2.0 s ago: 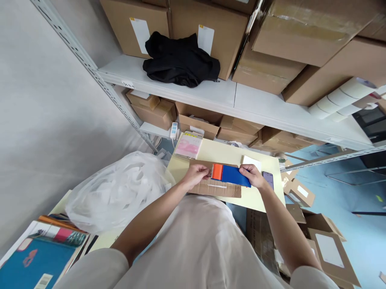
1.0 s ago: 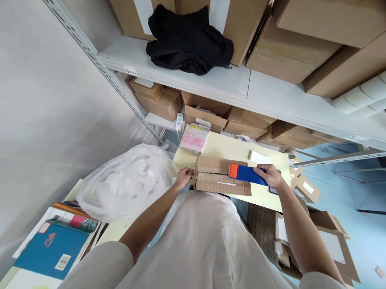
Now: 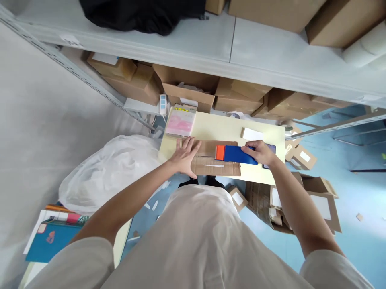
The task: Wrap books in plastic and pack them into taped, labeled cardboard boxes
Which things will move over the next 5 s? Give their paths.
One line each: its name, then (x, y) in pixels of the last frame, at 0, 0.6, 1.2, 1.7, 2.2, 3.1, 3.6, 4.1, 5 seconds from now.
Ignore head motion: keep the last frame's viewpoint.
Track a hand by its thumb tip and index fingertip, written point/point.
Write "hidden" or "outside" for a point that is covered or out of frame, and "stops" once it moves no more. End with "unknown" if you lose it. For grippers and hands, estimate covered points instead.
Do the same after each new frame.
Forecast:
small brown cardboard box: (210, 159) (217, 151) (215, 148) (215, 148) (209, 151) (204, 158) (222, 157) (220, 155) (221, 153)
blue and orange tape dispenser: (235, 154) (253, 153) (244, 152) (247, 154) (254, 147) (251, 160) stops
left hand: (196, 178)/(201, 142) (189, 174)/(191, 140) (232, 166)/(233, 140) (231, 164)/(234, 152) (236, 170)/(236, 151) (172, 156)/(178, 149) (194, 133)/(196, 128) (198, 162)/(191, 142) (194, 144)/(193, 140)
right hand: (241, 148)/(251, 156) (259, 149)/(266, 154) (249, 145)/(256, 150) (249, 150)/(256, 153) (258, 150)/(260, 153) unknown

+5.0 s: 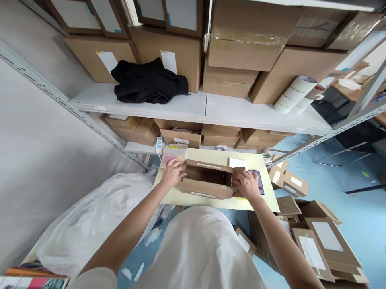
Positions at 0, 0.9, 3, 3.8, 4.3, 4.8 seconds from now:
small brown cardboard box: (208, 179) (208, 173) (206, 171) (206, 173) (207, 169) (202, 164)
pink plastic-wrapped books: (174, 154) (174, 154) hidden (207, 169) (201, 167) (201, 167)
left hand: (185, 174)/(184, 170) (193, 194)/(184, 166) unknown
right hand: (236, 181)/(236, 180) (223, 173)/(228, 159) (220, 184)/(230, 170) (221, 183)/(230, 169) (227, 177)/(235, 168) (223, 166)/(217, 150)

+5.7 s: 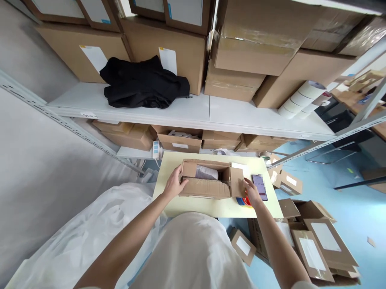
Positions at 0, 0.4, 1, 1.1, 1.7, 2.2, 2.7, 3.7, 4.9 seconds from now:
small brown cardboard box: (207, 179) (208, 176) (205, 177) (205, 177) (204, 181) (207, 182) (211, 182) (211, 185) (212, 194)
blue and orange tape dispenser: (244, 199) (244, 199) (244, 199) (244, 199) (244, 199) (244, 199) (244, 199) (255, 177) (223, 182)
left hand: (186, 179)/(184, 165) (190, 180)/(189, 157) (186, 197)/(188, 159) (187, 193)/(188, 160) (190, 199)/(188, 172) (189, 202)/(192, 175) (196, 204)/(196, 172) (194, 207)/(197, 173) (208, 177)/(209, 180)
right hand: (243, 179)/(242, 176) (236, 185)/(235, 178) (227, 187)/(223, 181) (226, 190)/(222, 186) (219, 194)/(223, 176) (226, 200)/(224, 178) (229, 198)/(228, 178) (265, 180)/(267, 187) (227, 175)/(235, 182)

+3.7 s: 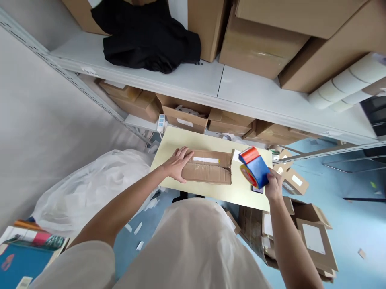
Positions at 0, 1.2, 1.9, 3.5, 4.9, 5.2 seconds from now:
small brown cardboard box: (206, 166) (204, 175) (204, 175) (205, 172) (202, 167) (200, 166)
blue and orange tape dispenser: (255, 168) (205, 171) (210, 168) (208, 168) (246, 169) (246, 168)
left hand: (185, 183)/(194, 152) (202, 157)/(203, 161) (200, 159)/(202, 160) (180, 164)/(178, 156) (211, 193)/(214, 160) (222, 190)/(221, 159)
right hand: (264, 173)/(264, 180) (224, 159)/(230, 169) (226, 158)/(232, 168) (222, 164)/(231, 172) (246, 168)/(253, 175) (243, 167)/(250, 172)

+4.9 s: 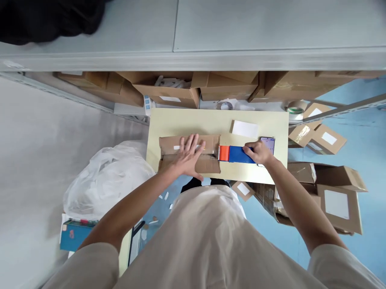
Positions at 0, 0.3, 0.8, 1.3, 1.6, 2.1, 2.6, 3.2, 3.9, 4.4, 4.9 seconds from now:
small brown cardboard box: (189, 154) (186, 154) (187, 153) (186, 155) (188, 152) (188, 152) (183, 157) (182, 139) (194, 138) stops
blue and orange tape dispenser: (236, 154) (234, 153) (233, 154) (242, 154) (240, 156) (240, 157) (240, 157) (240, 157) (240, 155) (245, 159) (240, 159)
left hand: (203, 180)/(203, 143) (215, 175)/(212, 141) (214, 173)/(220, 155) (199, 167)/(191, 139) (158, 158)/(158, 146) (169, 171)/(169, 154) (162, 142)/(168, 141) (172, 135)/(163, 120) (221, 134)/(218, 120) (248, 146)/(242, 148) (242, 145)/(236, 145)
right hand: (243, 149)/(252, 155) (238, 147)/(248, 153) (233, 150)/(241, 155) (242, 159)/(244, 159) (235, 165)/(238, 156) (204, 171)/(214, 149) (205, 148)/(210, 145) (219, 153)/(227, 145) (243, 160)/(242, 163) (248, 166)/(244, 169) (244, 167)/(242, 170)

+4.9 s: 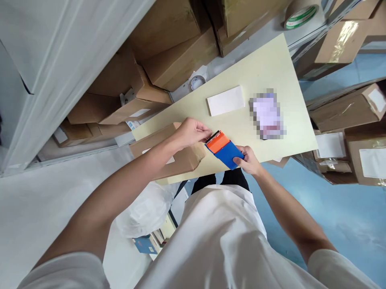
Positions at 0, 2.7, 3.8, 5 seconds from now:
small brown cardboard box: (164, 156) (162, 161) (160, 162) (149, 154)
blue and orange tape dispenser: (224, 150) (200, 170) (219, 162) (207, 176)
left hand: (216, 134)/(213, 135) (174, 148)/(176, 133) (178, 138)/(178, 122) (190, 160)/(184, 124)
right hand: (231, 159)/(234, 160) (205, 163)/(198, 166) (223, 173)/(218, 151) (208, 187)/(212, 164)

